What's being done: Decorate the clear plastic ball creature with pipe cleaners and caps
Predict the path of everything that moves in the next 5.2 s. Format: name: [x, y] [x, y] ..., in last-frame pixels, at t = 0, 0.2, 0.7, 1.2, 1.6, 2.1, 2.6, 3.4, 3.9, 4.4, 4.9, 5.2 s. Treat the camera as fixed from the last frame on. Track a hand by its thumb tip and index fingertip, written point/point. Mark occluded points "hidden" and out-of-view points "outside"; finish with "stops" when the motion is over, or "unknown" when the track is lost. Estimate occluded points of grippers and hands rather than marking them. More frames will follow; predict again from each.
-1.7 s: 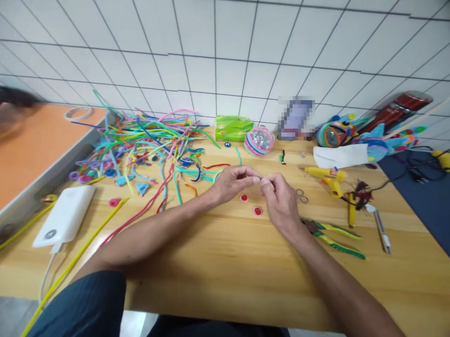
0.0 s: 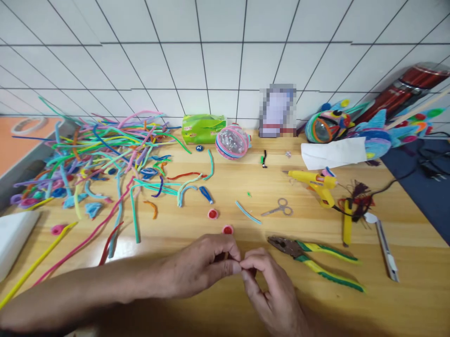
small bent blue pipe cleaner piece: hidden hidden [244, 249] [240, 244] [242, 246] [234, 239] [223, 241] stops
clear plastic ball creature with pink trim and blue ears: [233, 142] [233, 142] [233, 142] [233, 142] [233, 142] [233, 142] [233, 142] [223, 171] stops
yellow hot glue gun: [316, 181] [316, 181] [316, 181] [316, 181] [316, 181] [316, 181] [316, 181] [316, 181] [316, 181] [336, 175] [371, 165] [293, 197]
left hand: [244, 266]/[235, 271] [248, 268]/[234, 271] [244, 262]/[236, 260] [238, 263]/[231, 261] [242, 260]/[231, 260] [194, 195]/[196, 204] [217, 138]/[219, 131] [222, 194]/[217, 153] [218, 192]/[212, 153] [218, 196]/[214, 155] [221, 196]/[217, 155] [223, 195]/[217, 153]
right hand: [248, 268]/[240, 270] [249, 268]/[241, 267] [249, 253]/[246, 248] [242, 255]/[240, 246] [240, 257]/[240, 251] [234, 241]/[234, 244] [244, 146]/[247, 149] [235, 192]/[240, 174] [341, 259]/[339, 248] unknown

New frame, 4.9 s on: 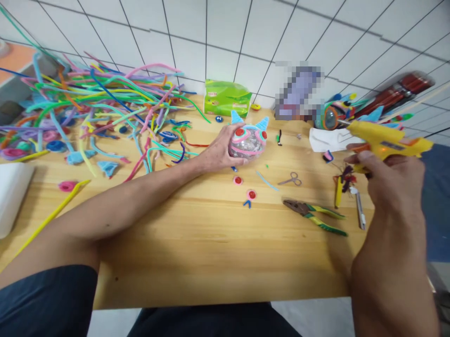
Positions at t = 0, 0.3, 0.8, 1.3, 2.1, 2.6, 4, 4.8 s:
yellow hot glue gun: [385, 142] [327, 163] [310, 160] [298, 157] stops
right hand: [350, 158]/[349, 151] [309, 175]/[309, 174] [293, 171]/[292, 166] [286, 167]/[287, 166] [282, 166]/[283, 164] [282, 167]/[284, 167] [283, 167]/[287, 171] [283, 168]/[285, 171]

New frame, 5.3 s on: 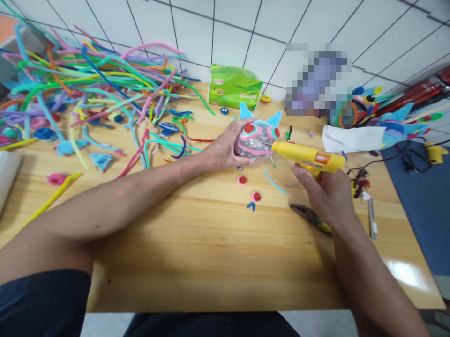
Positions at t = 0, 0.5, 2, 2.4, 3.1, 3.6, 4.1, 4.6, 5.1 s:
small bent blue pipe cleaner piece: [251, 205] [251, 205] [251, 205] [251, 205] [282, 200] [279, 189] [273, 187] [272, 185] [276, 185]
clear plastic ball creature with pink trim and blue ears: [255, 139] [256, 141] [254, 135] [256, 133] [266, 129] [262, 120] stops
yellow hot glue gun: [309, 157] hidden [335, 161] stops
left hand: [253, 167]/[258, 120] [252, 166]/[258, 120] [255, 164]/[254, 116] [254, 163]/[256, 117] [278, 163]/[259, 155] [277, 195]/[269, 193] [266, 195]/[264, 197] [262, 191]/[264, 197] [266, 189]/[263, 186]

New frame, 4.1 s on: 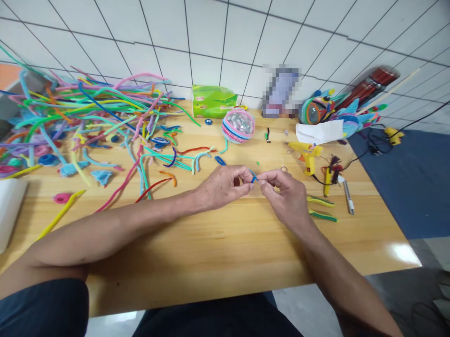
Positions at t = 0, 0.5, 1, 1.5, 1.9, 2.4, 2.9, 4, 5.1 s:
small bent blue pipe cleaner piece: [255, 179] [254, 177] [257, 176] [266, 172] [263, 175] [256, 153] [242, 147] stops
clear plastic ball creature with pink trim and blue ears: [238, 125] [238, 125] [238, 125] [238, 132] [238, 137] [237, 145] stops
right hand: [262, 181]/[257, 182] [263, 179]/[257, 180] [266, 177]/[259, 178] [272, 172]/[267, 173] [266, 174]/[263, 176] [260, 155]/[256, 153] [249, 150]/[244, 148] [251, 153]/[241, 150] [250, 154]/[243, 152]

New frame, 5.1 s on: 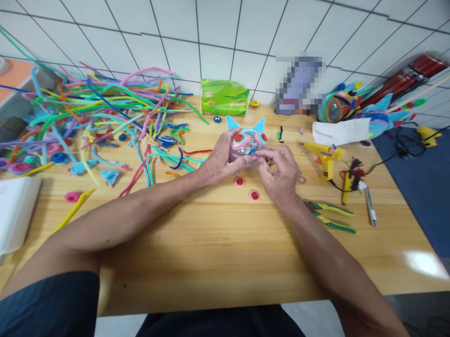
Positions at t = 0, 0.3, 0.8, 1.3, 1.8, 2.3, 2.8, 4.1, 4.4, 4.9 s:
right hand: [262, 157]/[254, 155] [260, 158]/[254, 151] [259, 161]/[250, 152] [258, 164]/[248, 154] stops

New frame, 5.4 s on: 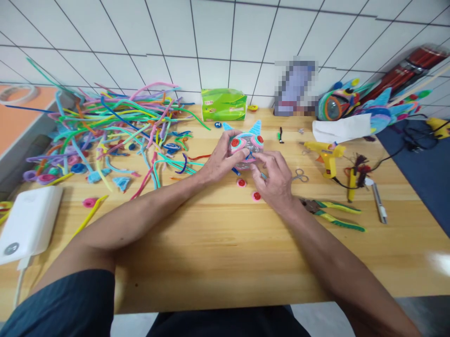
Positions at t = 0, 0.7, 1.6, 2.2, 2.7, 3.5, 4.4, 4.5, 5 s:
left hand: [249, 152]/[242, 136] [251, 154]/[241, 138] [254, 165]/[243, 136] stops
right hand: [254, 166]/[250, 154] [256, 160]/[254, 157] [259, 157]/[258, 156] [262, 156]/[261, 154] [259, 156]/[260, 155] [258, 159]/[250, 156] [258, 158]/[250, 157] [259, 158]/[251, 157] [261, 156]/[255, 155]

